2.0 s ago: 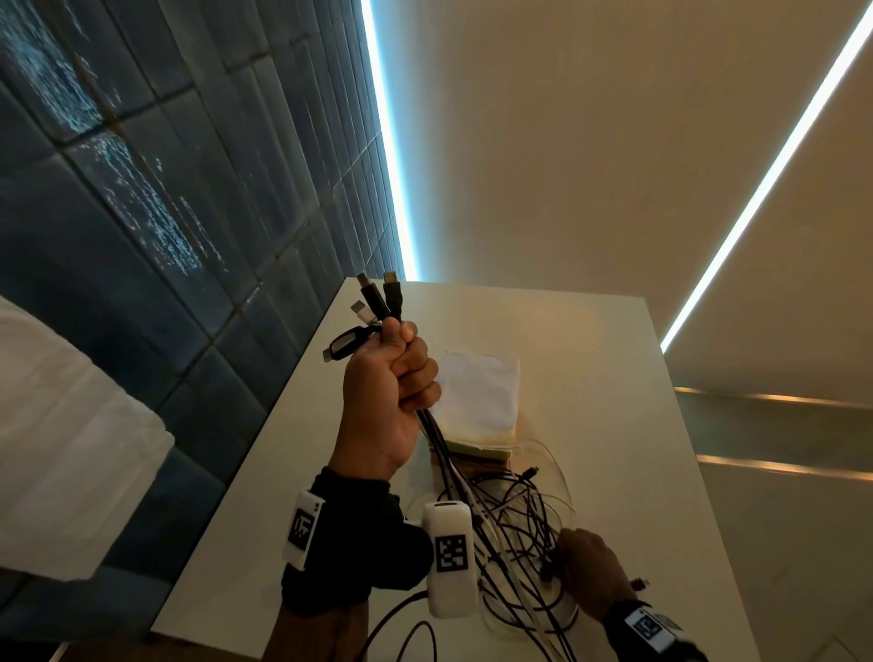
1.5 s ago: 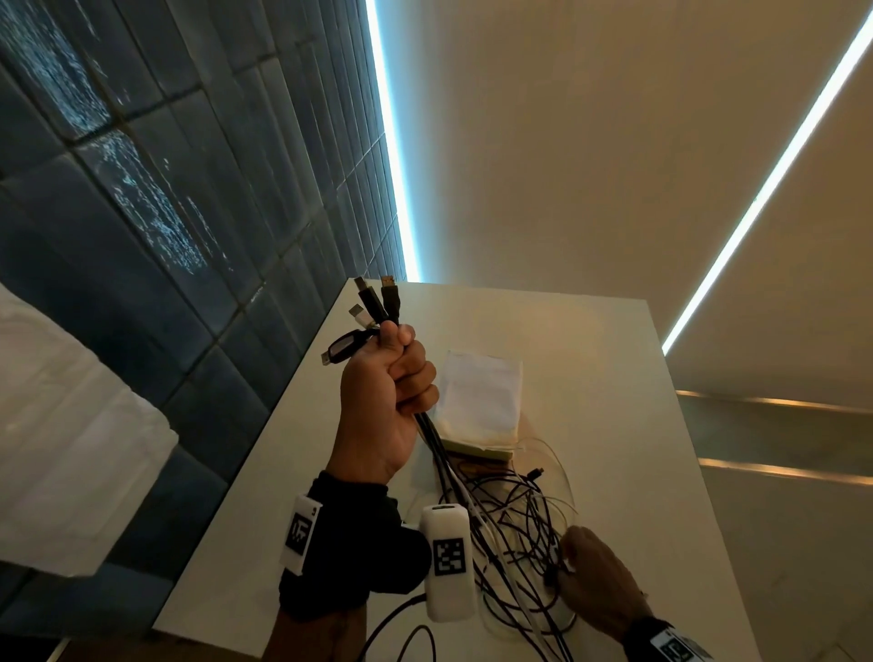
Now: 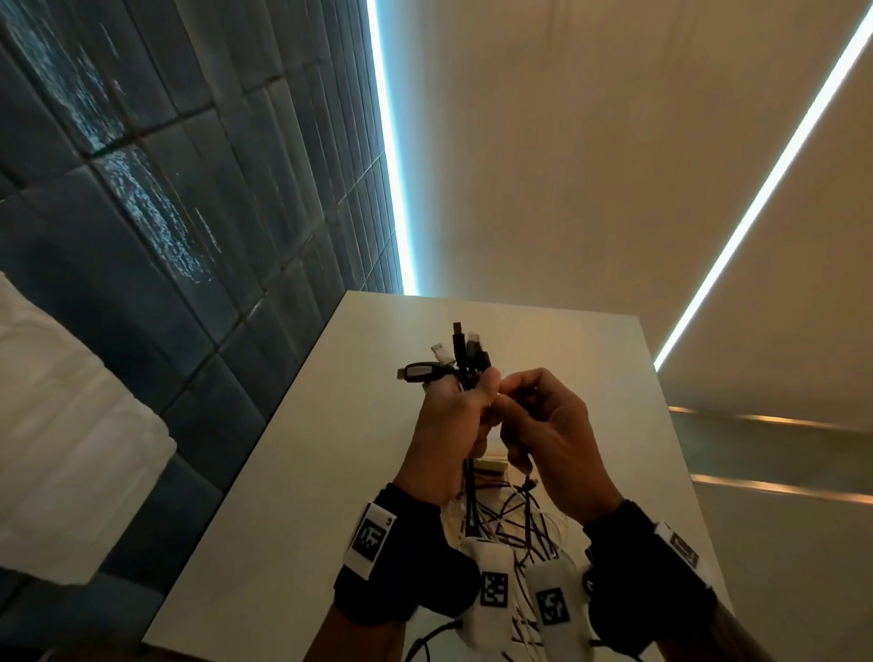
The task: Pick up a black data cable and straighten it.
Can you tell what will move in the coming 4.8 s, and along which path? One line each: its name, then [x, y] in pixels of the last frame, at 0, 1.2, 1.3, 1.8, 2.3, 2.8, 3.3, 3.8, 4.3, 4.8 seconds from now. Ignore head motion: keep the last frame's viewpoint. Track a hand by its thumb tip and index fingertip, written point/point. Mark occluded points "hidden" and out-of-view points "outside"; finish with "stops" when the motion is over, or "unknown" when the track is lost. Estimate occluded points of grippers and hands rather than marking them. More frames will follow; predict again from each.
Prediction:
bundle of data cables: [468, 410] [459, 435] [463, 444] [525, 463] [477, 470] [445, 499] [429, 491] [445, 482] [459, 409] [483, 395]
black data cable: [518, 512] [518, 512] [518, 512] [518, 512] [518, 512] [518, 512] [518, 512] [470, 472] [500, 456] [555, 522]
left hand: [493, 370]/[496, 392] [392, 328]/[404, 344] [399, 334]/[414, 348] [489, 362]/[511, 383] [424, 359]/[435, 383] [424, 410]/[435, 430] [410, 409]/[420, 427] [425, 403]/[438, 421] [481, 417]/[486, 432] [494, 397]/[505, 417]
right hand: [504, 397]/[505, 393] [603, 568]/[616, 607] [608, 587]/[621, 626] [597, 503]/[561, 514] [596, 558]/[618, 625] [518, 514]/[521, 533] [488, 524]/[472, 518] [492, 508]/[482, 492] [506, 432]/[506, 436] [505, 434]/[495, 449]

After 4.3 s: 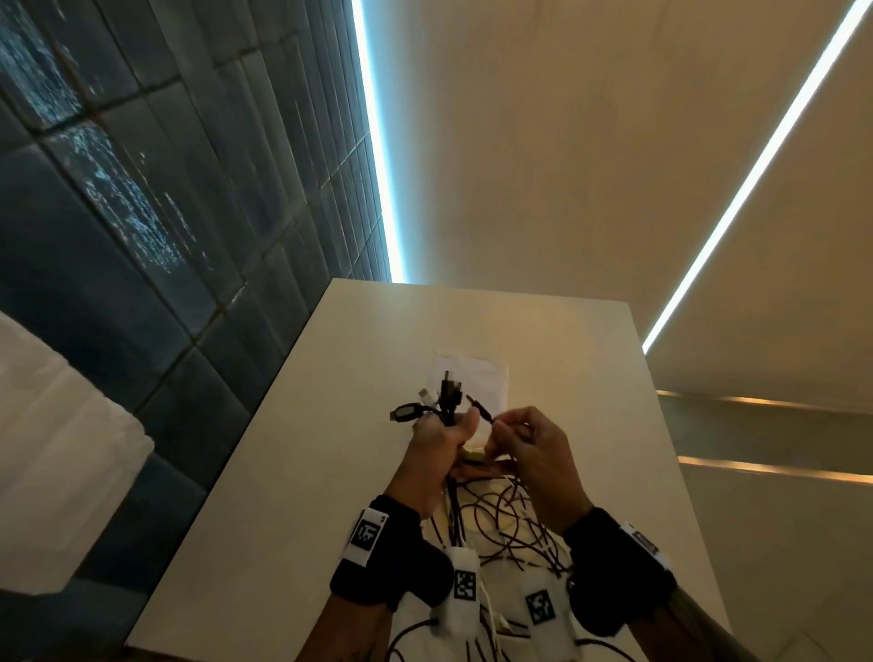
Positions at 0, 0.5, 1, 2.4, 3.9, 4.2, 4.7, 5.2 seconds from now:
bundle of data cables: [449, 403] [473, 388] [456, 461] [436, 461] [438, 449] [417, 446] [441, 451] [428, 454]
black data cable: [502, 508] [554, 570] [554, 617] [531, 564] [489, 516] [454, 498] hidden hidden
left hand: [472, 410]/[477, 425] [485, 390]/[496, 411] [454, 370]/[456, 390] [411, 347]/[411, 378] [410, 338]/[415, 372] [391, 332]/[394, 364] [417, 352]/[429, 374] [400, 339]/[401, 372]
right hand: [498, 425]/[497, 429] [496, 428]/[486, 444] [491, 468]/[492, 493] [497, 476]/[500, 501] [478, 477]/[480, 503] [499, 486]/[502, 510] [480, 418]/[473, 435] [490, 495]/[483, 509]

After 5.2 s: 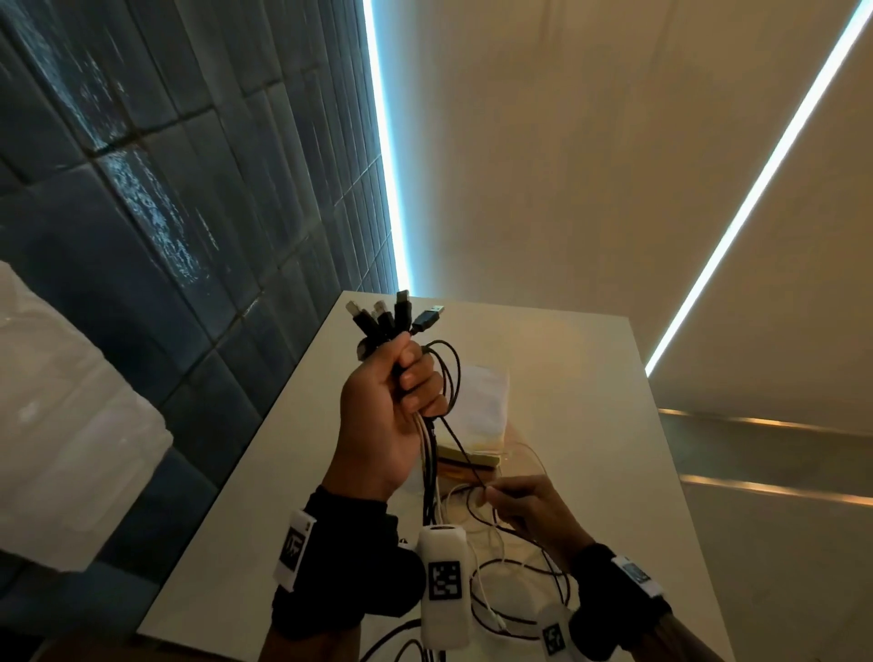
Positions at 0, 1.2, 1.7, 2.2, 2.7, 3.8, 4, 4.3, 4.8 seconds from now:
bundle of data cables: [428, 440] [434, 428] [411, 429] [431, 447] [424, 423] [422, 443] [436, 443] [429, 434] [410, 431]
black data cable: [462, 450] [462, 420] [449, 433] [473, 392] [459, 421] [446, 385] [464, 369] [458, 431] [451, 443]
left hand: [405, 336]/[405, 364] [406, 333]/[411, 357] [366, 322]/[370, 347] [416, 358]/[423, 374] [379, 322]/[385, 344] [388, 353]/[395, 370] [408, 353]/[417, 371] [392, 337]/[398, 358] [373, 327]/[378, 351]
right hand: [488, 492]/[481, 505] [470, 443]/[469, 464] [487, 467]/[491, 498] [494, 377]/[488, 392] [478, 444]/[488, 470] [479, 370]/[470, 381] [455, 411]/[452, 424] [478, 460]/[478, 479] [500, 498]/[500, 520]

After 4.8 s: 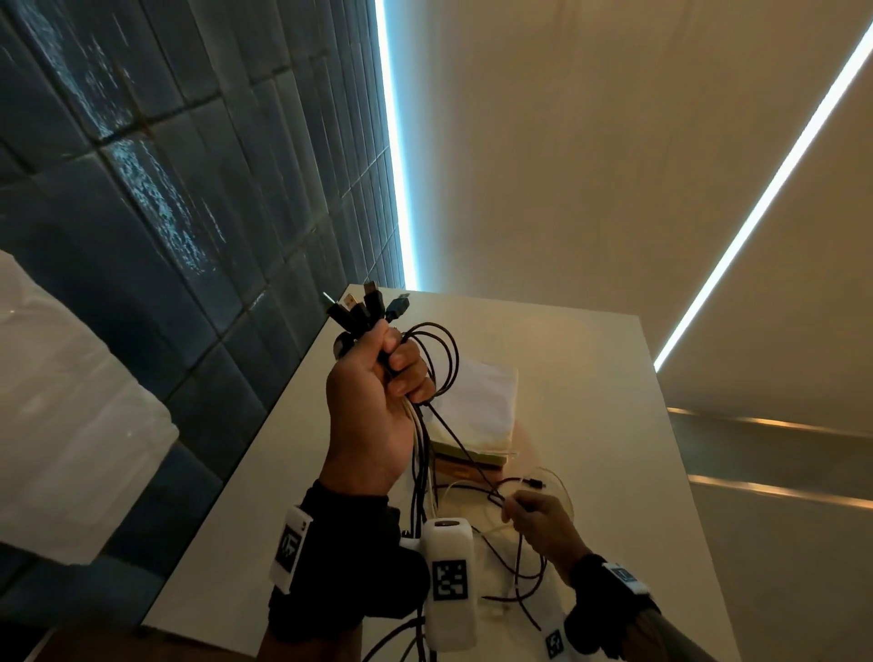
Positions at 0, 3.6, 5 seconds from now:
bundle of data cables: [420, 434] hidden [542, 402]

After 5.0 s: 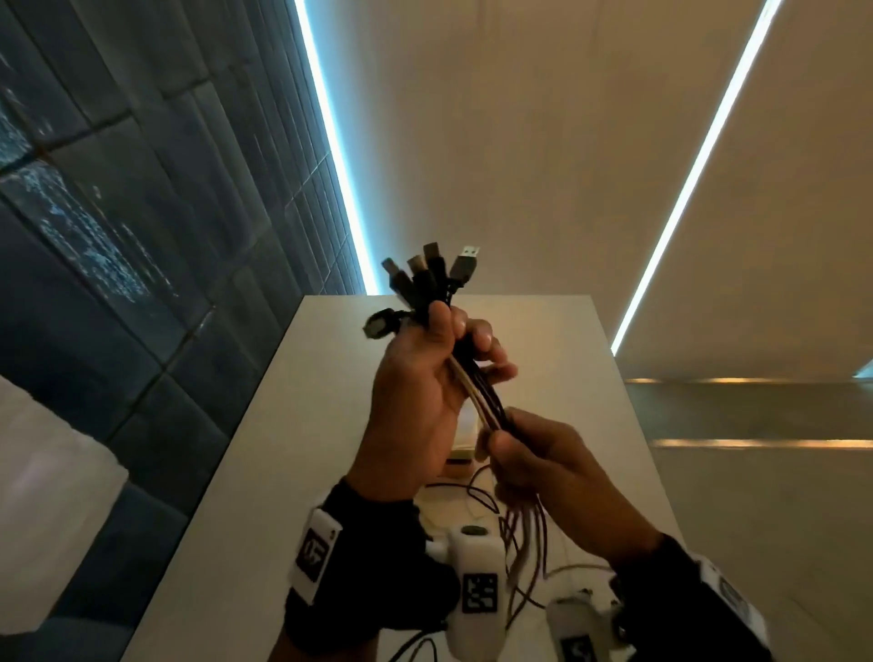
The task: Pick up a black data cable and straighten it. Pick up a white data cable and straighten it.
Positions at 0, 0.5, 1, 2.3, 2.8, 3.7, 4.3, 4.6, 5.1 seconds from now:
bundle of data cables: [480, 393] [428, 431] [442, 456] [450, 468] [418, 452] [408, 463] [421, 451] [401, 456] [393, 460]
white data cable: [494, 521] [494, 521] [494, 521] [506, 522] [437, 460] [455, 410] [438, 450] [430, 457] [475, 424]
left hand: [447, 311]/[469, 340] [351, 325]/[367, 345] [403, 353]/[415, 375] [447, 362]/[468, 389] [387, 347]/[408, 384] [384, 366]/[399, 388] [391, 344]/[411, 372] [364, 346]/[385, 372] [372, 355]/[389, 380]

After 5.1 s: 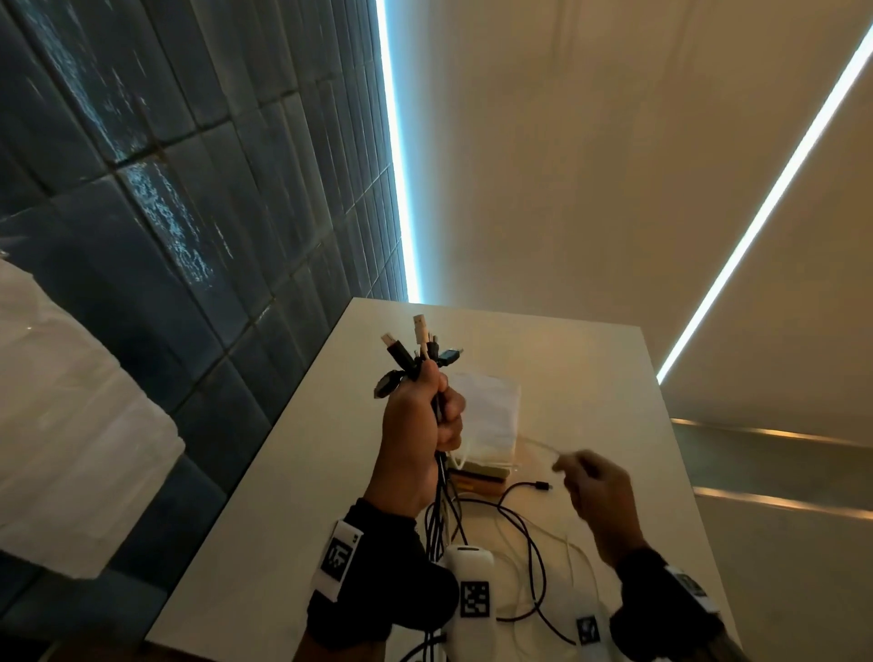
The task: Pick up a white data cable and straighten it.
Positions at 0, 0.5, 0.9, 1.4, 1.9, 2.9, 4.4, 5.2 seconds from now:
bundle of data cables: [442, 468] [460, 435] [459, 464] [433, 454] [442, 437] [436, 469] [439, 453] [439, 443]
white data cable: [536, 444] [503, 454] [497, 480] [541, 451] [478, 456] [510, 408] [531, 475] [479, 457]
left hand: [430, 362]/[446, 389] [432, 341]/[449, 368] [444, 354]/[458, 386] [420, 352]/[437, 379] [417, 341]/[432, 367] [427, 372]/[441, 398] [419, 352]/[431, 380] [408, 343]/[423, 367]
right hand: [561, 463]/[553, 479] [523, 482]/[521, 509] [524, 518]/[523, 544] [559, 469]/[551, 486] [502, 492]/[499, 511] [530, 436]/[526, 450] [556, 501]/[546, 516] [503, 486]/[506, 514]

